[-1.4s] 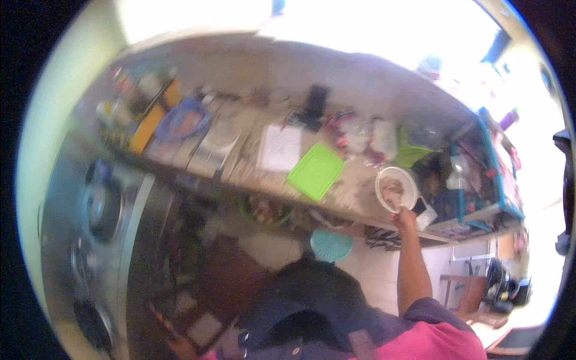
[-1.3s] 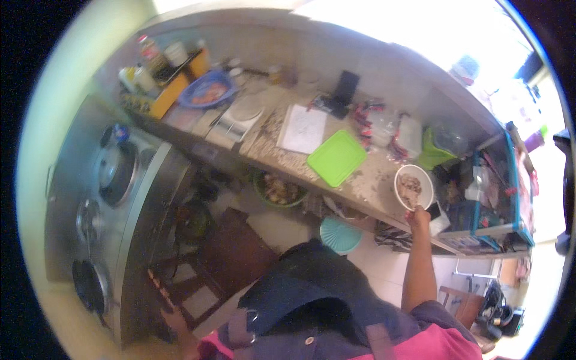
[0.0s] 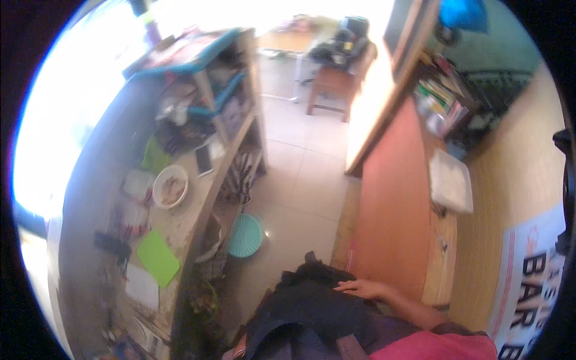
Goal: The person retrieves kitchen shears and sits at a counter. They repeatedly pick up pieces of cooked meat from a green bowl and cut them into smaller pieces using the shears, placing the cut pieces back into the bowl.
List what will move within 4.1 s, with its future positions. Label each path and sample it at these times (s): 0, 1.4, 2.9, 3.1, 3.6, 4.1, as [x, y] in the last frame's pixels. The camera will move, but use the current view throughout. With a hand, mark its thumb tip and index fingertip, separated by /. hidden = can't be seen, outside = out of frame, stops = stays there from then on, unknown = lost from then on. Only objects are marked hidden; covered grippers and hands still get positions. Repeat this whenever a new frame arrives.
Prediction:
left hand: [247, 334]/[240, 328] [520, 335]/[507, 345] [483, 227]/[482, 221] [471, 211]/[468, 206] [469, 163]/[466, 161] [452, 135]/[448, 136]
right hand: [344, 295]/[334, 289] [414, 354]/[414, 353] [467, 289]/[466, 291] [471, 251]/[470, 252] [467, 174]/[465, 175] [466, 158]/[465, 160]

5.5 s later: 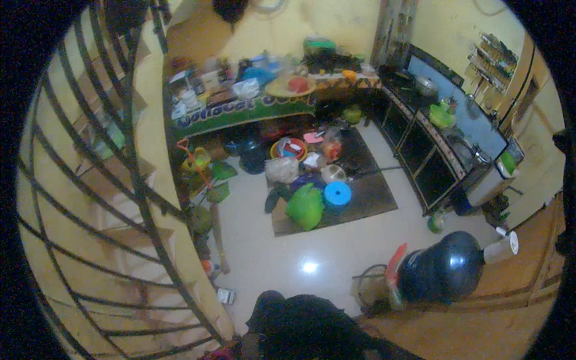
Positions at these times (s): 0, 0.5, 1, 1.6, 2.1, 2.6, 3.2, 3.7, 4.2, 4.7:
kitchen shears: hidden hidden hidden hidden hidden [264, 103] [267, 100] [261, 221] [292, 350] outside
left hand: [240, 330]/[241, 332] [235, 254]/[235, 255] [249, 139]/[249, 138] [268, 112]/[266, 112] [265, 113]/[266, 109] [263, 101]/[265, 98] [273, 91]/[277, 88] [232, 211]/[230, 212] [247, 323]/[244, 331] outside
right hand: [354, 315]/[355, 312] [341, 287]/[344, 286] [330, 232]/[335, 233] [301, 190]/[308, 195] [261, 177]/[268, 183] [239, 198]/[246, 205] [247, 209]/[251, 215] [253, 252]/[264, 240] [269, 327]/[275, 326] outside

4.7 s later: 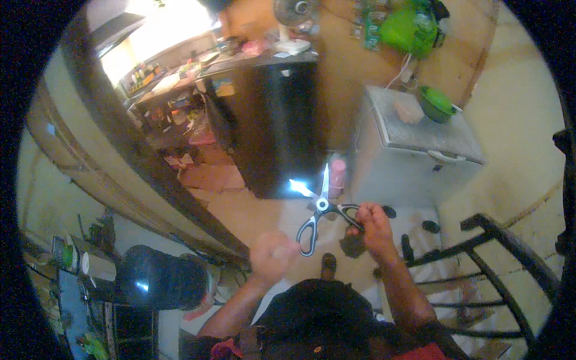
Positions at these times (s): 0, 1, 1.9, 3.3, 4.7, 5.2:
kitchen shears: [322, 205] [267, 143] [179, 145] [130, 127] [177, 85] [197, 76]
dark brown wooden chair: hidden hidden hidden [127, 106] [143, 89] [154, 95]
left hand: [296, 242]/[293, 232] [260, 138]/[258, 135] [148, 158]/[151, 158] [116, 158]/[117, 160] [139, 112]/[137, 112] [141, 118]/[137, 120]
right hand: [362, 207]/[358, 213] [281, 141]/[273, 143] [180, 148]/[180, 152] [125, 132]/[131, 132] [174, 86]/[179, 86] [194, 77]/[197, 77]

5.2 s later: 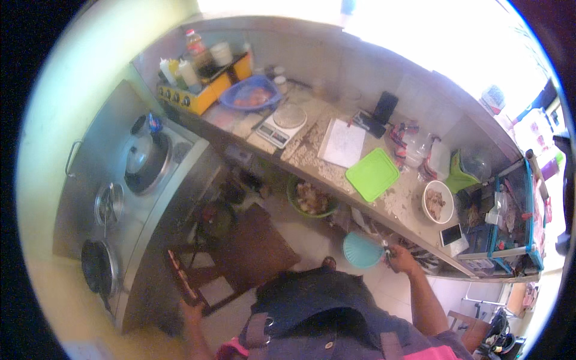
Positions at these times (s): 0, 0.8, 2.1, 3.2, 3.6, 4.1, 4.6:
kitchen shears: [387, 250] [410, 266] [366, 260] [338, 268] [338, 240] [331, 241] [334, 238]
round green bowl of meat: [311, 196] [311, 196] [311, 196] [307, 218] [306, 218] [312, 211] [310, 215]
left hand: [203, 305]/[188, 295] [192, 314]/[173, 306] [227, 237]/[223, 232] [286, 211]/[291, 206] [291, 206]/[295, 201] [295, 191]/[298, 181] [292, 200]/[295, 191]
right hand: [382, 260]/[385, 250] [407, 277]/[411, 269] [363, 265]/[365, 265] [329, 264]/[340, 262] [325, 242]/[339, 240] [322, 239]/[333, 239] [320, 242]/[333, 241]

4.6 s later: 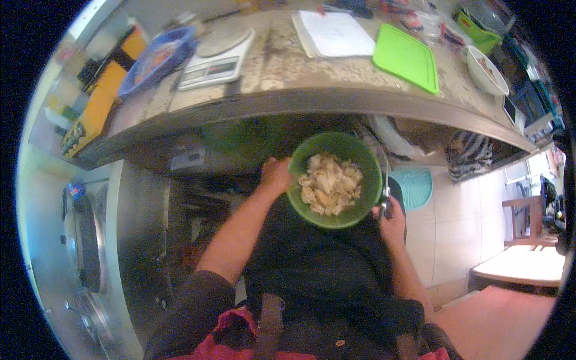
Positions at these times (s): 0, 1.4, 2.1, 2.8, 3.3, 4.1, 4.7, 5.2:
kitchen shears: [386, 192] [385, 206] [379, 206] [377, 208] [376, 207] stops
piece of cooked meat: hidden hidden hidden hidden [335, 182] [251, 141] [252, 154] [252, 154]
left hand: [293, 176]/[289, 162] [251, 161]/[245, 152] [266, 157]/[264, 155] [321, 177]/[323, 164] [336, 192]/[337, 180] [264, 140]/[259, 136] [341, 179]/[338, 159] [332, 188]/[325, 171]
right hand: [373, 209]/[386, 196] [375, 222]/[386, 209] [370, 223]/[383, 210] stops

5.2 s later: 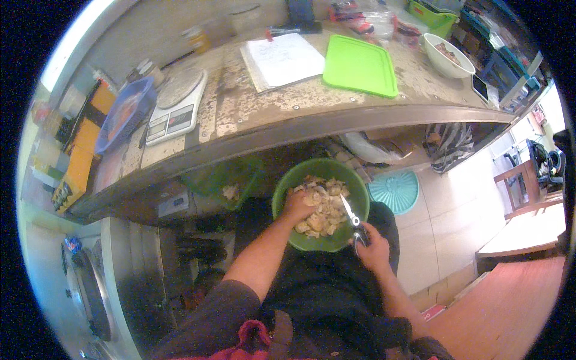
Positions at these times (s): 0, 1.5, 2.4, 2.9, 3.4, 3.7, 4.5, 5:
piece of cooked meat: [311, 198] [303, 191] [234, 176] [241, 169] stops
piece of cooked meat: hidden hidden [316, 197] [320, 199] [308, 203] [303, 202] [309, 209] [229, 184]
left hand: [315, 209]/[306, 193] [309, 196]/[305, 189] [231, 169]/[231, 169] [321, 206]/[320, 194] [312, 206]/[309, 195] [299, 197]/[304, 190] [309, 207]/[312, 199] [226, 174]/[230, 174]

